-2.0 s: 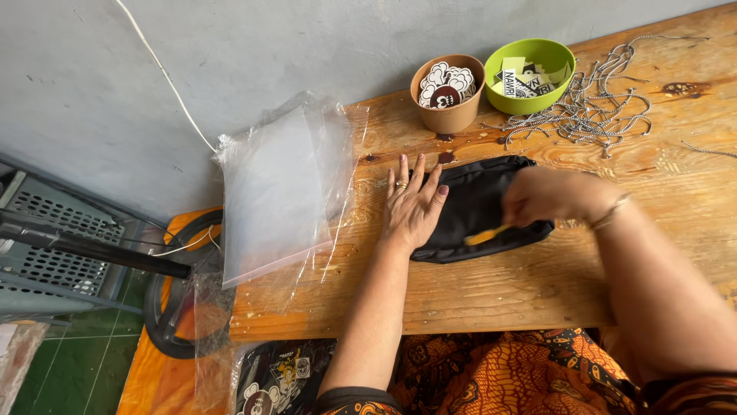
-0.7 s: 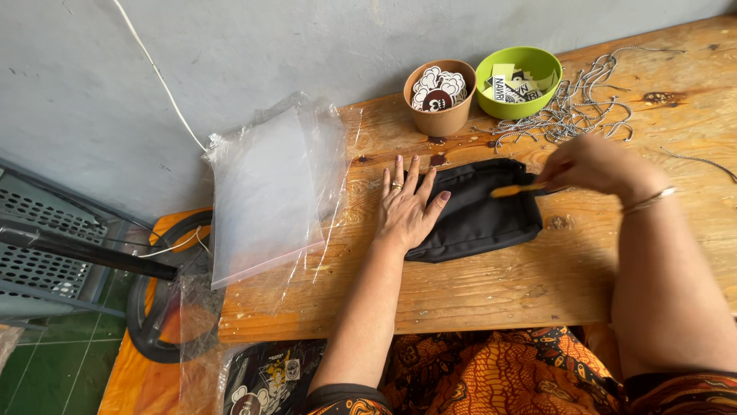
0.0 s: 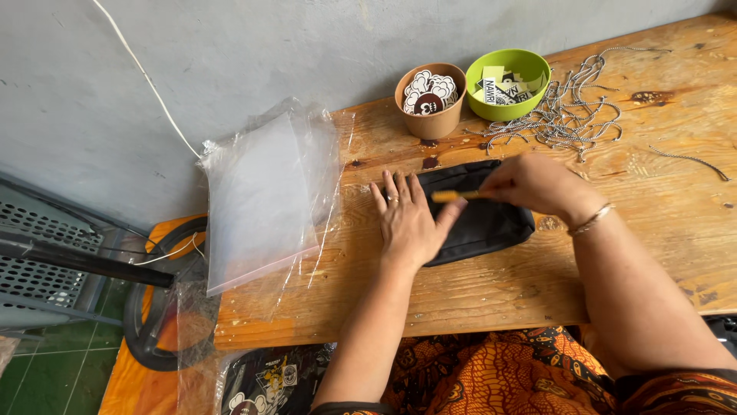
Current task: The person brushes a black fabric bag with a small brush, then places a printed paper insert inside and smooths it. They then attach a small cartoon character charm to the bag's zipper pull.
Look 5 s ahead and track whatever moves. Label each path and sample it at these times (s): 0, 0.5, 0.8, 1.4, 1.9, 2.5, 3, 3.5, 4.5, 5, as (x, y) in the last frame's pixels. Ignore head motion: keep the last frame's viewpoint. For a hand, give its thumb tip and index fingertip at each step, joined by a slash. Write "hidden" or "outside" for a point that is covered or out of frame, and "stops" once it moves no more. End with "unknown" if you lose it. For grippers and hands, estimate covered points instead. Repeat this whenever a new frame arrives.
small orange brush: (465, 195) (450, 192) (529, 167) (520, 170) (485, 173) (493, 173) (491, 174) (517, 215) (519, 213) (443, 234)
black fabric zipper bag: (465, 214) (461, 210) (461, 211) (460, 211) (460, 213) (459, 212) (459, 212) (452, 209) stops
left hand: (461, 200)/(410, 174) (473, 223)/(412, 175) (472, 227)/(412, 176) (471, 225)/(408, 172) (471, 227)/(411, 173) (470, 228)/(415, 179) (469, 224)/(411, 176) (449, 208)/(411, 172) (449, 210)/(409, 172) (429, 186)/(410, 174)
right hand: (491, 197)/(483, 194) (462, 192)/(463, 188) (545, 168)/(549, 164) (539, 173)/(544, 169) (505, 173)/(508, 170) (518, 172)/(512, 168) (520, 170)/(515, 171) (551, 211)/(550, 212) (552, 209)/(549, 207) (454, 231)/(457, 231)

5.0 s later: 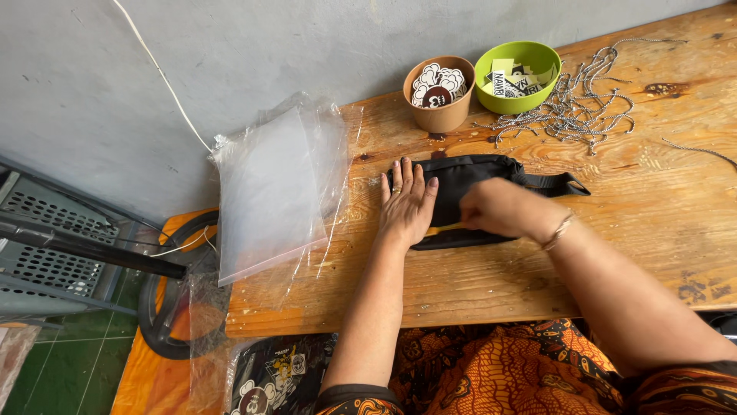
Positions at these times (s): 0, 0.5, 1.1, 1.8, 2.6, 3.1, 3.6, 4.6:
small orange brush: (450, 227) (436, 223) (432, 222) (487, 166) (505, 175) (511, 143) (466, 175) (429, 160)
left hand: (437, 179)/(418, 168) (418, 172)/(417, 164) (414, 172)/(417, 163) (438, 182)/(427, 167) (453, 192)/(436, 168) (442, 185)/(427, 163) (434, 182)/(423, 158) (502, 226)/(492, 185)
right hand: (461, 225)/(464, 224) (447, 223)/(450, 222) (445, 224)/(448, 224) (510, 164)/(510, 165) (534, 171)/(530, 170) (531, 152)/(535, 143) (490, 178)/(488, 173) (463, 163)/(453, 162)

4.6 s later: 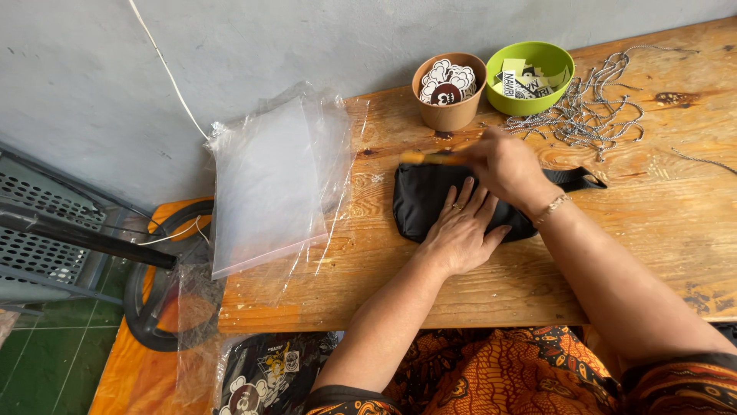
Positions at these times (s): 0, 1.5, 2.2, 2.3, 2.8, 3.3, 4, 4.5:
small orange brush: (436, 158) (484, 158) (505, 165) (485, 195) (516, 190) (511, 172) (484, 216) (479, 188)
black fabric zipper bag: (449, 194) (467, 195) (467, 195) (466, 194) (468, 193) (466, 193) (465, 193) (451, 185)
left hand: (508, 229)/(499, 187) (470, 202)/(432, 176) (459, 183)/(419, 167) (454, 179)/(412, 165) (458, 180)/(423, 162) (455, 180)/(425, 163) (450, 177)/(423, 165) (443, 194)/(430, 164)
right hand: (471, 163)/(460, 162) (520, 157)/(511, 156) (547, 167)/(531, 164) (522, 190)/(505, 189) (558, 185)/(552, 186) (558, 166)/(541, 164) (510, 210)/(505, 213) (512, 188)/(503, 187)

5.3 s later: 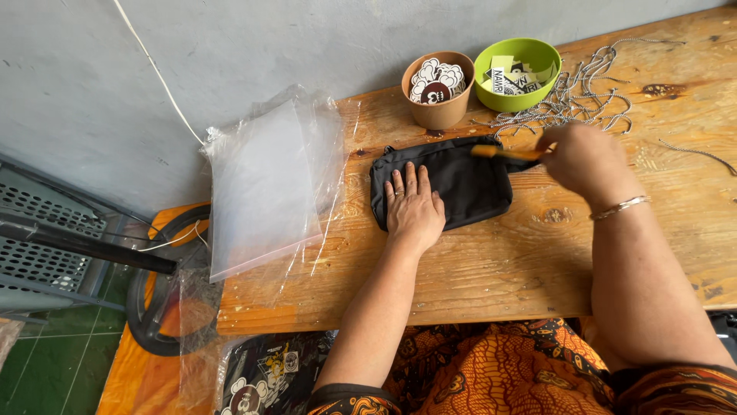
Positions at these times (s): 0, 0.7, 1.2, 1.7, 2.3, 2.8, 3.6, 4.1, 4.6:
small orange brush: (508, 153) (516, 161) (489, 166) (487, 184) (471, 208) (491, 166) (500, 160) (514, 158) (495, 161)
black fabric zipper bag: (443, 184) (445, 185) (447, 185) (449, 185) (448, 187) (449, 188) (463, 194) stops
left hand: (435, 193)/(421, 168) (437, 194)/(424, 169) (438, 183)/(424, 165) (442, 181)/(426, 170) (440, 180)/(426, 168) (455, 196)/(426, 166) (481, 216)/(437, 180) stops
right hand: (546, 156)/(539, 150) (558, 159)/(550, 156) (525, 166)/(517, 164) (520, 177)/(514, 175) (502, 200)/(496, 205) (532, 164)/(524, 162) (531, 157)/(527, 152) (557, 155)/(548, 153) (529, 160)/(525, 157)

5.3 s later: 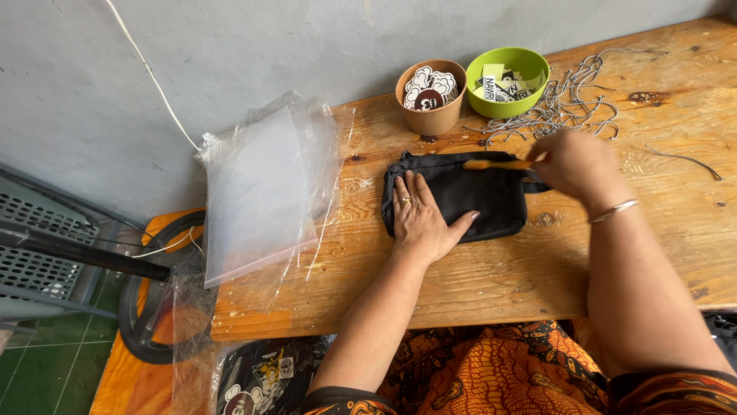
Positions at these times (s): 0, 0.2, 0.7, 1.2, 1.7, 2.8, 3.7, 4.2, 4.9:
small orange brush: (500, 165) (479, 176) (500, 185) (505, 170) (498, 175) (501, 204) (492, 154) (436, 175) (481, 149)
left hand: (475, 213)/(416, 175) (474, 214)/(414, 173) (459, 193)/(417, 171) (462, 196)/(446, 175) (463, 196)/(445, 175) (441, 186)/(410, 163) (460, 200)/(436, 176) (495, 219)/(482, 187) (464, 202)/(452, 177)
right hand: (538, 164)/(528, 161) (517, 173)/(507, 170) (543, 180)/(534, 179) (551, 168)/(538, 167) (538, 172)/(530, 170) (542, 200)/(540, 198) (524, 157)/(522, 153) (467, 173)/(461, 176) (509, 154)/(506, 153)

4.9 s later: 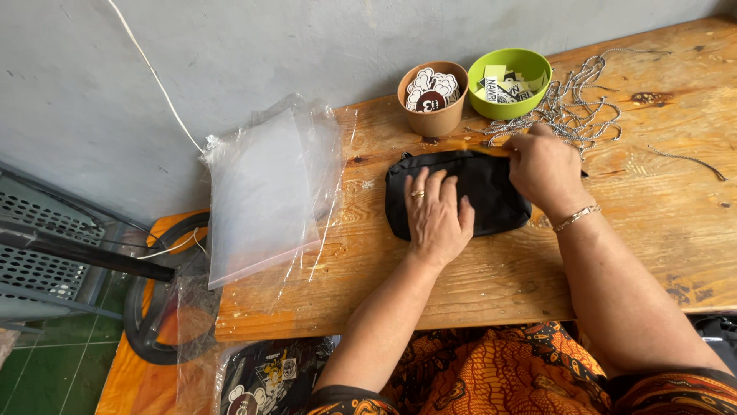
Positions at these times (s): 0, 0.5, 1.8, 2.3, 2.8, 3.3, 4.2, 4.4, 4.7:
small orange brush: (484, 149) (510, 158) (503, 161) (494, 159) (520, 163) (499, 200) (469, 171) (472, 180) (473, 171)
left hand: (466, 202)/(454, 177) (462, 203)/(432, 177) (463, 204)/(431, 179) (418, 176)/(412, 164) (441, 193)/(416, 175) (441, 194)/(415, 175) (436, 181)/(415, 178) stops
right hand: (512, 154)/(509, 153) (557, 161)/(540, 158) (546, 165)/(532, 162) (538, 162)/(525, 159) (571, 162)/(553, 160) (546, 189)/(531, 191) (498, 168)/(491, 171) (506, 176)/(497, 176) (505, 170)/(499, 171)

